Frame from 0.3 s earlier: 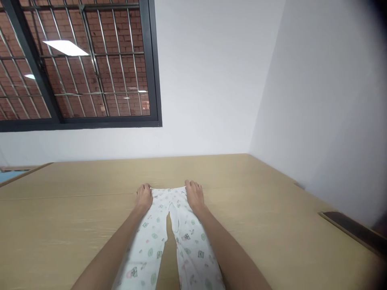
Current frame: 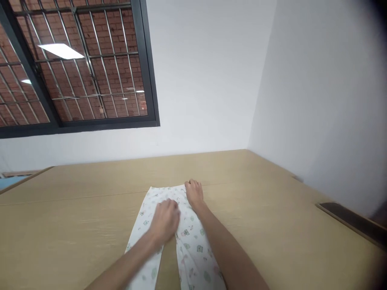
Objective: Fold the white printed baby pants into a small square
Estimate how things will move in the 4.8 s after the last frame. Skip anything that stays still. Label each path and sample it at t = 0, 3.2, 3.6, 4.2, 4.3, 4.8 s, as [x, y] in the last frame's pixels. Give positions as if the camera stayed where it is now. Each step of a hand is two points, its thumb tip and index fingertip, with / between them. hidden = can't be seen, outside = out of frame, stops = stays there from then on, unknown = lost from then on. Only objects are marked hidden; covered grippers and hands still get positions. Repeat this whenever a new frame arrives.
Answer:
white printed baby pants: [180, 232] [159, 253] [159, 261] [158, 284] [161, 281] [170, 255]
right hand: [190, 187]/[186, 187] [151, 202]/[150, 190] unknown

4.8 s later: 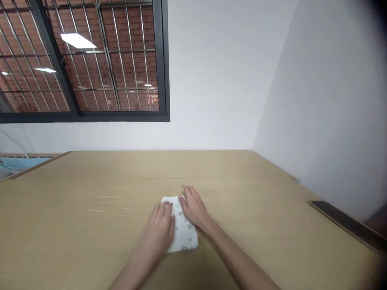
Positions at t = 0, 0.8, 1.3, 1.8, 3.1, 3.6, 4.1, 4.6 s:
white printed baby pants: [180, 226] [175, 230] [174, 225] [173, 212] [175, 206] [178, 200] [176, 195] [175, 191]
left hand: [171, 219]/[174, 209] [189, 274]/[184, 248] [159, 252]/[164, 244] [163, 226]/[162, 218] [175, 219]/[169, 198] [168, 205]/[171, 200] [171, 196]/[169, 189] [190, 223]/[190, 208]
right hand: [181, 198]/[179, 188] [167, 215]/[160, 202] [184, 231]/[179, 220] [187, 213]/[183, 213] [180, 211]/[178, 193] [184, 206]/[179, 194] [186, 187]/[187, 179] [168, 193]/[160, 189]

